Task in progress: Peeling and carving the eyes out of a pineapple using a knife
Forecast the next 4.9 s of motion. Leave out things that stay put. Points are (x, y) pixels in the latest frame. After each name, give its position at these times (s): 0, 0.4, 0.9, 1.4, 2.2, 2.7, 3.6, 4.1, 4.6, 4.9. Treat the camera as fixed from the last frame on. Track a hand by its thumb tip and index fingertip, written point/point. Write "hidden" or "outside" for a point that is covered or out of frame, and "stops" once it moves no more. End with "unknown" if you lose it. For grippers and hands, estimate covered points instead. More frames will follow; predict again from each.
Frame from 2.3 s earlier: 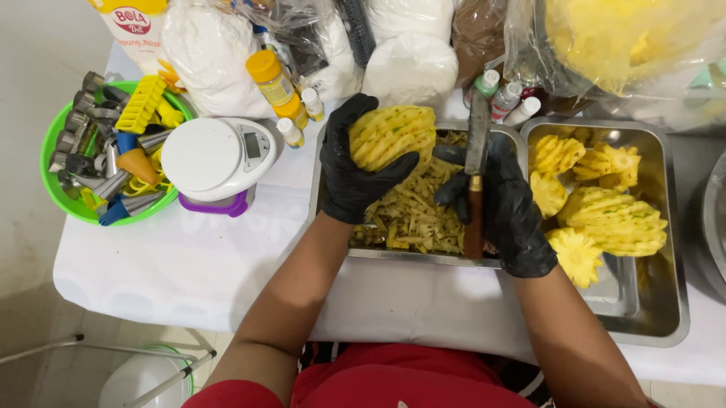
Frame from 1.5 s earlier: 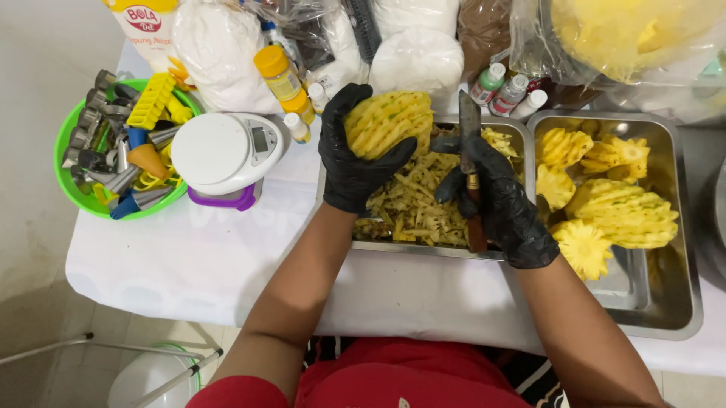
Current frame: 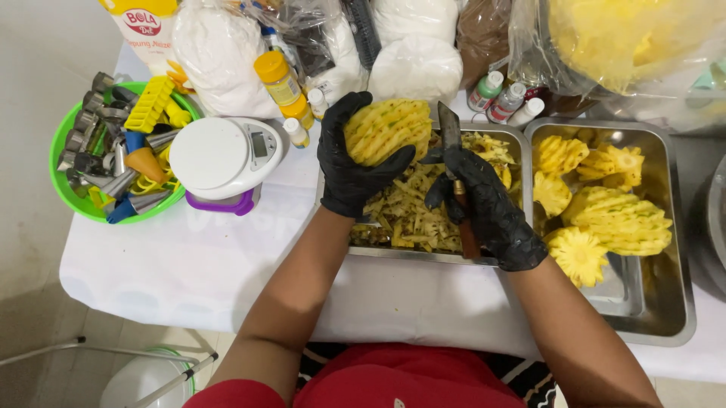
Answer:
peeled spiral-carved pineapple: (389, 130) (401, 137) (425, 152) (430, 151) (428, 138) (428, 151) (396, 132) stops
knife with wooden handle: (457, 179) (470, 171) (471, 174) (485, 176) (473, 167) (477, 146) (438, 177) stops
left hand: (406, 149)/(352, 100) (397, 129)/(380, 95) (396, 137)/(400, 102) (428, 181)/(418, 111) (411, 158)/(399, 99) (435, 180)/(426, 130) (412, 160)/(370, 93) (420, 162)/(373, 93) (428, 163)/(378, 99) (402, 157)/(366, 102)
right hand: (461, 153)/(448, 163) (452, 159)/(450, 149) (426, 181)/(460, 149) (444, 149)/(475, 136) (440, 157)/(476, 137) (458, 146)/(496, 123) (446, 154)/(480, 127) (455, 156)/(488, 132) (455, 163)/(480, 142) (454, 168)/(474, 152)

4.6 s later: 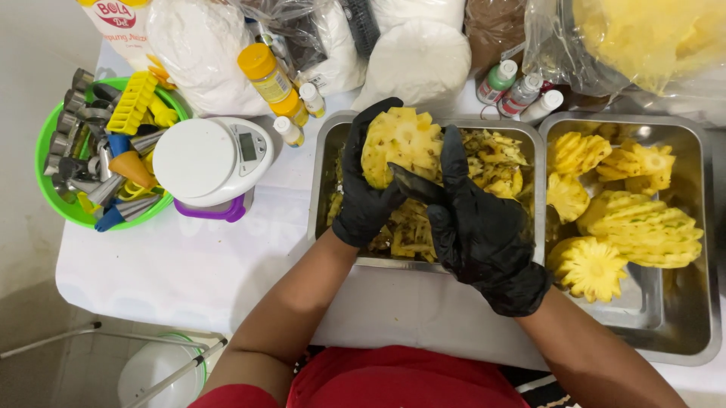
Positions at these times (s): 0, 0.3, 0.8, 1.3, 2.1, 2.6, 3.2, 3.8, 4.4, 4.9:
peeled spiral-carved pineapple: (402, 147) (397, 146) (400, 150) (402, 151) (380, 141) (393, 151) (392, 177) (407, 161) (410, 162) (413, 164)
knife with wooden handle: (437, 196) (436, 196) (428, 195) (437, 198) (469, 175) (463, 167) (466, 165) (491, 157) (463, 173) (457, 167)
left hand: (431, 175)/(374, 102) (401, 169)/(361, 107) (403, 170)/(389, 108) (404, 183)/(383, 109) (360, 127)/(355, 101) (367, 154)/(357, 125) (361, 160)/(418, 131) (418, 191)/(392, 100) (439, 205)/(408, 113) (444, 206)/(420, 121)
right hand: (461, 177)/(490, 160) (459, 183)/(482, 172) (454, 189)/(460, 189) (457, 190)/(449, 199) (432, 190)/(451, 154) (463, 194)/(485, 156) (475, 169)/(465, 161) (486, 158)/(469, 154) (490, 167)/(474, 165) (488, 170)/(469, 168)

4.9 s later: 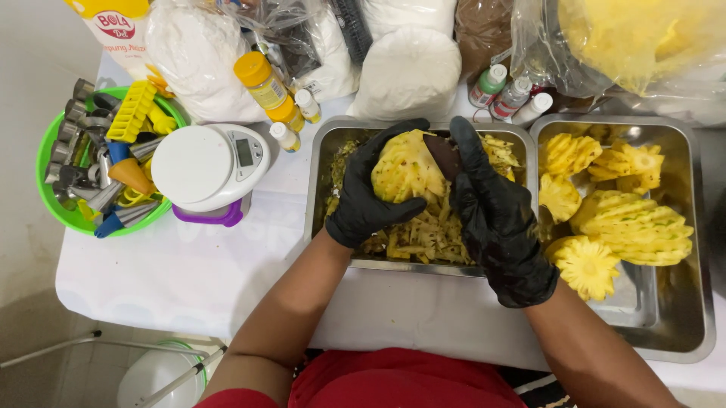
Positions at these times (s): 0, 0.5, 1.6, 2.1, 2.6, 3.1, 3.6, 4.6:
peeled spiral-carved pineapple: (408, 168) (384, 146) (380, 140) (398, 151) (399, 157) (398, 152) (405, 157) (405, 149)
knife with wooden handle: (454, 170) (487, 189) (485, 150) (455, 166) (451, 171) (454, 175) (442, 180) (444, 161)
left hand: (440, 208)/(415, 126) (384, 151)/(360, 117) (375, 133)/(354, 109) (419, 172)/(375, 112) (421, 185)/(382, 117) (422, 170)/(378, 102) (422, 174)/(376, 119) (437, 174)/(392, 107)
right hand: (485, 172)/(466, 171) (477, 168)/(451, 166) (465, 158)/(458, 136) (459, 176)/(463, 149) (452, 188)/(463, 158) (446, 196)/(463, 163) (436, 189)/(460, 159) (426, 187)/(446, 150)

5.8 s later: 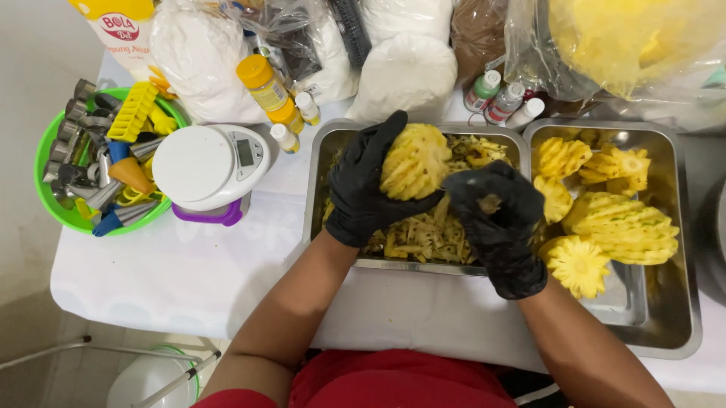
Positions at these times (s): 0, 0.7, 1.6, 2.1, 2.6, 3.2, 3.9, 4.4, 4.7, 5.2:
peeled spiral-carved pineapple: (415, 161) (407, 143) (412, 153) (408, 151) (406, 150) (406, 150) (410, 149) (413, 149) stops
knife with wooden handle: (488, 202) (458, 166) (487, 149) (453, 172) (451, 170) (447, 176) (439, 182) (439, 172) (440, 166) (444, 158)
left hand: (441, 192)/(400, 119) (416, 163)/(383, 99) (442, 193)/(394, 109) (437, 176)/(379, 114) (446, 169)/(376, 119) (437, 176)/(377, 118) (439, 172)/(383, 115) (440, 165)/(382, 112) stops
right hand: (458, 184)/(462, 177) (417, 186)/(451, 148) (467, 158)/(472, 142) (452, 186)/(465, 168) (453, 188)/(457, 175) (453, 194)/(443, 184) (437, 188)/(464, 162) (430, 202)/(460, 162) (428, 186)/(449, 148) (439, 173)/(459, 143)

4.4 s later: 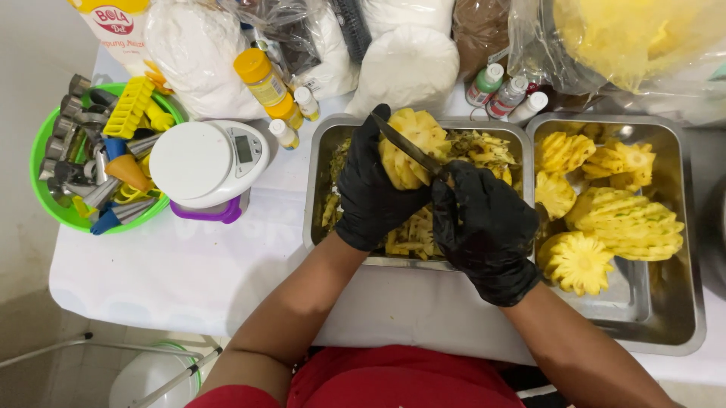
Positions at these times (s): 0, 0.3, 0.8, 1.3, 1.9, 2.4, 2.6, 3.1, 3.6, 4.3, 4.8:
peeled spiral-carved pineapple: (413, 148) (411, 145) (416, 144) (409, 141) (400, 139) (419, 147) (426, 149) (430, 148) (406, 152) stops
knife with wooden handle: (440, 172) (441, 166) (445, 158) (487, 165) (469, 155) (480, 164) (497, 160) (499, 158) (482, 149) (475, 143) (478, 142)
left hand: (440, 165)/(381, 111) (438, 164)/(378, 113) (440, 159)/(379, 111) (440, 165)/(379, 104) (444, 168)/(384, 99) (402, 134)/(395, 95) (404, 163)/(401, 115) (431, 174)/(407, 109) (418, 154)/(396, 113) (414, 173)/(392, 111) (424, 182)/(393, 111)
right hand: (431, 202)/(462, 161) (429, 186)/(450, 148) (440, 174)/(461, 142) (454, 170)/(468, 142) (428, 166)/(448, 134) (434, 173)/(468, 138) (466, 161)/(470, 132) (463, 168)/(469, 138) (456, 176)/(467, 144) (453, 152)/(473, 120) (454, 137)/(481, 109)

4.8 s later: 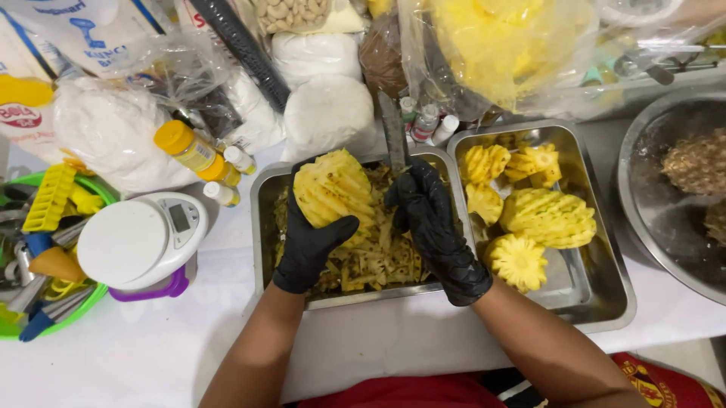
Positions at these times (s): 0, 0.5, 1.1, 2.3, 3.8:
peeled spiral-carved pineapple: (335, 195) (325, 185) (329, 184) (327, 182) (343, 202)
knife with wooden handle: (400, 172) (386, 180) (390, 181) (388, 198) (388, 206)
left hand: (359, 218)/(317, 158) (356, 207)/(303, 145) (359, 210)/(302, 149) (370, 209)/(312, 152) (373, 231)/(323, 167)
right hand: (378, 173)/(397, 142) (378, 200)/(396, 168) (374, 205)/(390, 173) (378, 222)/(396, 191) (380, 225)/(393, 202)

